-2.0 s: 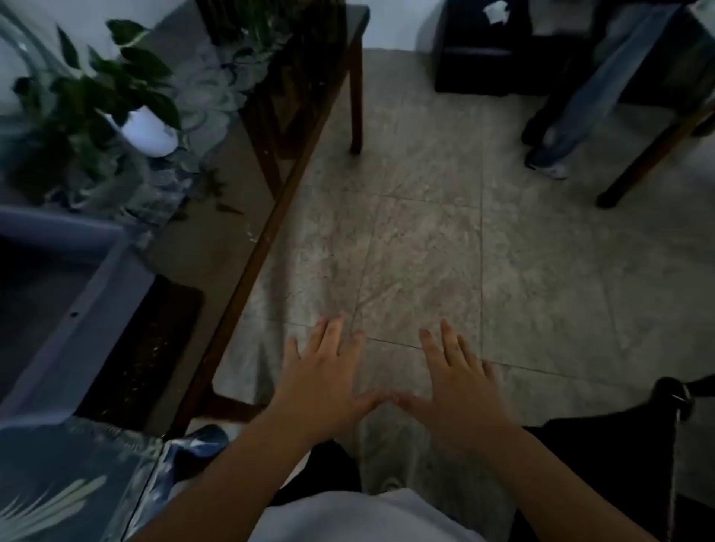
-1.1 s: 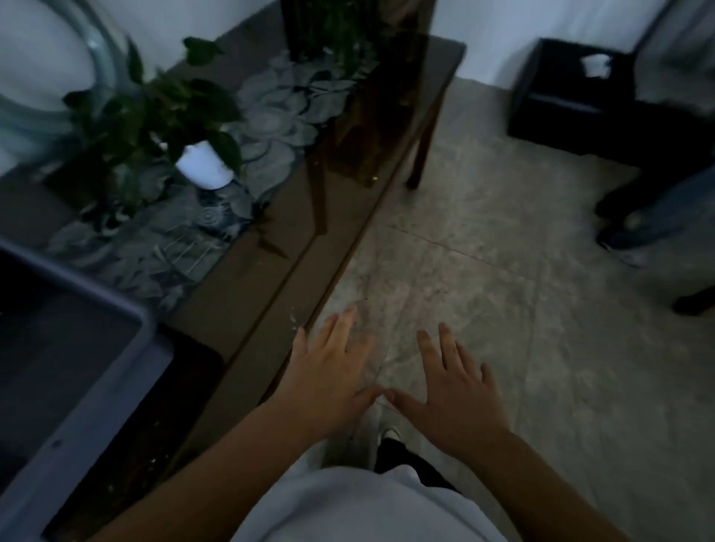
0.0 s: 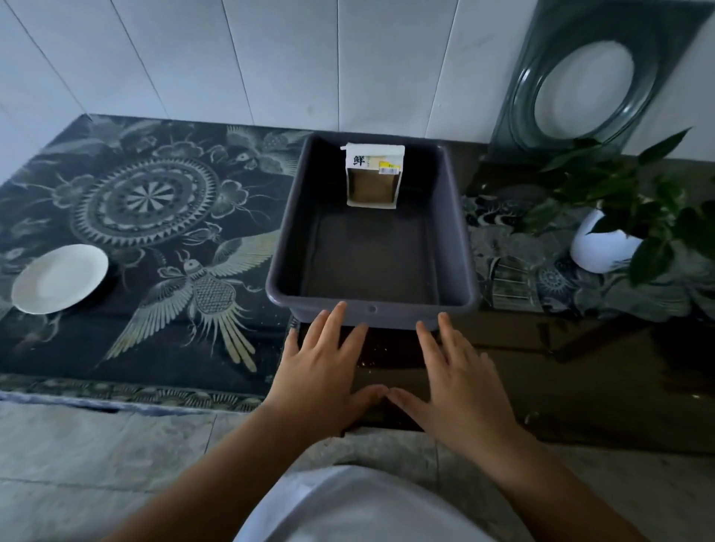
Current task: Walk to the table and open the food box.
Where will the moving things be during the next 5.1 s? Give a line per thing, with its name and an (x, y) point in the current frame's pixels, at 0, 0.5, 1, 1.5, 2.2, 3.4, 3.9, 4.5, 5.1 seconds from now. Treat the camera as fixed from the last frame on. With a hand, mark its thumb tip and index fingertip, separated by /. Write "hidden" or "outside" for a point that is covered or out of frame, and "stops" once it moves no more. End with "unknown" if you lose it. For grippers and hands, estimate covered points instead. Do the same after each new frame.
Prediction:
white paper bread package: (373, 175) (373, 175) (373, 175) (374, 169) (374, 184) (373, 278) (375, 278) (377, 278) (373, 263)
left hand: (386, 384)/(362, 317) (374, 311)/(353, 257) (376, 205)/(356, 171) (367, 159)/(364, 140) (360, 163)/(353, 160) (348, 258)/(355, 246) (350, 268)/(358, 247) (362, 265)/(357, 253) (353, 232)/(361, 225)
right hand: (386, 384)/(421, 317) (374, 313)/(407, 259) (374, 203)/(399, 171) (382, 159)/(385, 147) (394, 169)/(395, 167) (398, 259)/(395, 253) (399, 269)/(395, 256) (388, 270)/(405, 261) (390, 232)/(388, 241)

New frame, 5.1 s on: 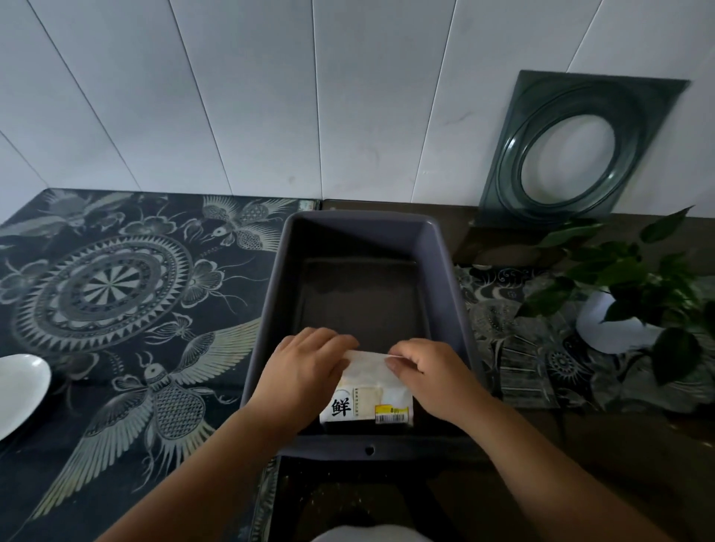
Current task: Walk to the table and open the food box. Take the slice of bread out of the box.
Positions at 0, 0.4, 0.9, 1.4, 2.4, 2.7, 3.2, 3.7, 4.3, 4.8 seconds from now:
white paper bread package: (368, 390) (377, 394) (374, 399) (366, 378) (368, 385) (368, 397) (378, 365) (389, 368) (368, 395) (359, 408)
stack of bread slices: hidden hidden hidden (349, 384) (349, 384) (349, 384) hidden hidden (364, 339) (354, 308)
left hand: (342, 361)/(351, 350) (357, 394)/(359, 389) (345, 415)/(346, 397) (302, 433)/(311, 400) (317, 413)/(321, 396) (324, 400)/(334, 384) (330, 408)/(351, 388) (348, 395)/(358, 334) (341, 364)/(315, 284) (359, 310)/(348, 276)
right hand: (386, 357)/(385, 368) (386, 360)/(380, 373) (365, 372)/(370, 364) (428, 428)/(410, 393) (393, 395)/(425, 384) (347, 371)/(356, 369) (334, 387)/(340, 369) (345, 393)/(344, 392) (366, 342)/(376, 315) (345, 290)/(352, 205)

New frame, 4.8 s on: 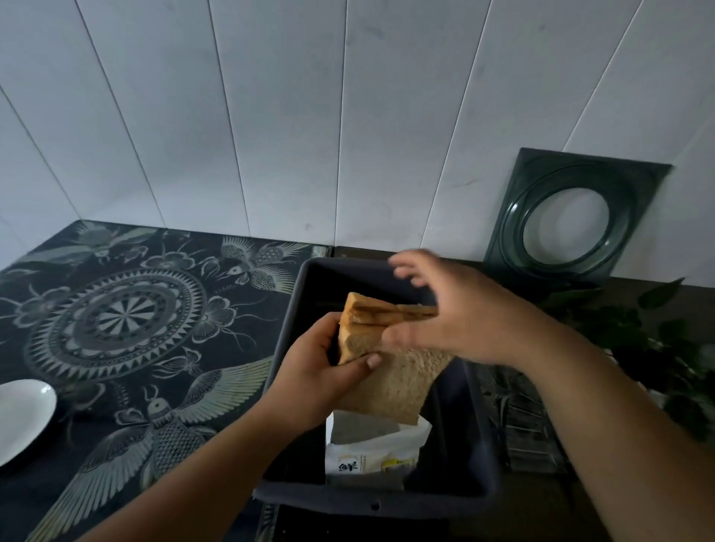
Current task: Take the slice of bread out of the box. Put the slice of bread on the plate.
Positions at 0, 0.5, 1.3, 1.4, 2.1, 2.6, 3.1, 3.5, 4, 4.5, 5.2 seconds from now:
stack of bread slices: (389, 358) (381, 383) (393, 440) (390, 460) outside hidden hidden hidden hidden hidden outside
left hand: (381, 358)/(370, 326) (367, 352)/(371, 358) (365, 436)/(368, 409) (371, 459)/(367, 432) outside unknown
right hand: (374, 340)/(379, 262) (398, 354)/(398, 345) (412, 472)/(409, 393) (412, 489)/(411, 404) outside unknown

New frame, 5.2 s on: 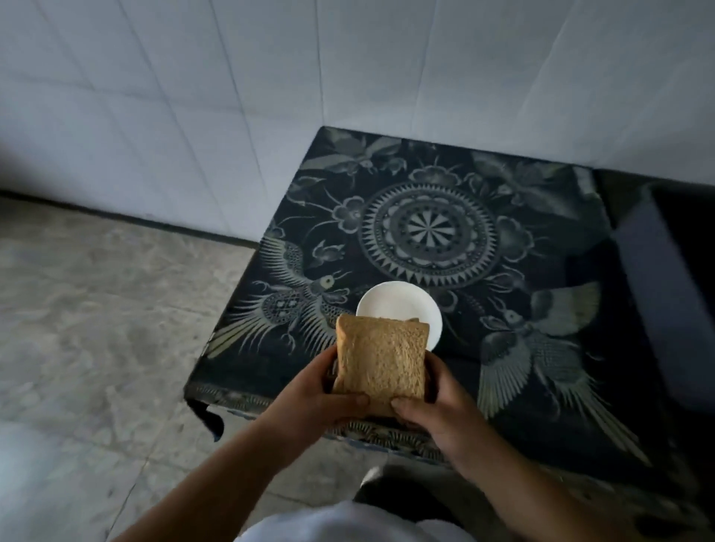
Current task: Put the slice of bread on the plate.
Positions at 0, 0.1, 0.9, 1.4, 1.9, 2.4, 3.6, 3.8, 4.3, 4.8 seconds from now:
stack of bread slices: (381, 363) (395, 349) (405, 297) (402, 292) (403, 293) (403, 291) (400, 308) (399, 312) stops
left hand: (365, 407)/(361, 352) (379, 388)/(373, 337) (398, 313)/(390, 284) (395, 306)/(384, 283) (389, 306)/(388, 293) (394, 301)/(393, 291) (380, 319)/(378, 317) (380, 318)/(379, 325) (376, 323)/(376, 332) (381, 327)/(383, 313)
right hand: (391, 406)/(401, 356) (402, 388)/(412, 344) (405, 321)/(423, 295) (405, 308)/(424, 287) (415, 312)/(421, 297) (409, 308)/(422, 292) (413, 330)/(417, 322) (414, 326)/(420, 324) (417, 332)/(420, 333) (412, 333)/(416, 329)

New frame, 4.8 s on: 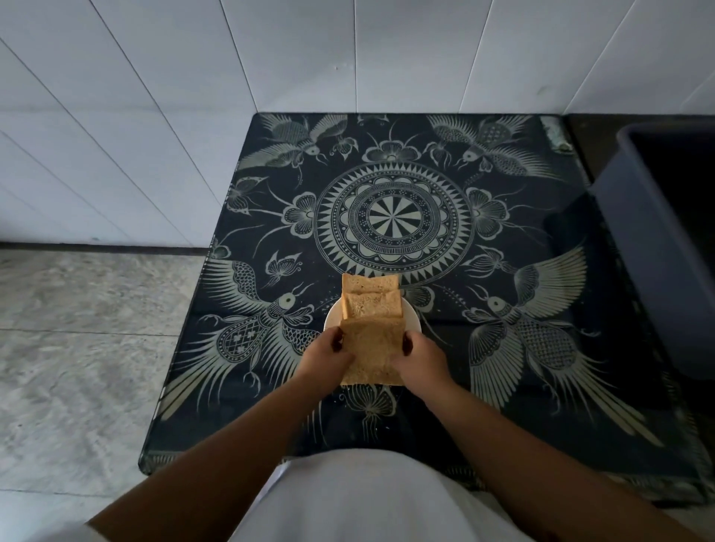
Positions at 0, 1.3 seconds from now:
left hand: (351, 351)/(352, 332) (356, 347)/(329, 319)
right hand: (388, 350)/(392, 343) (388, 330)/(410, 313)

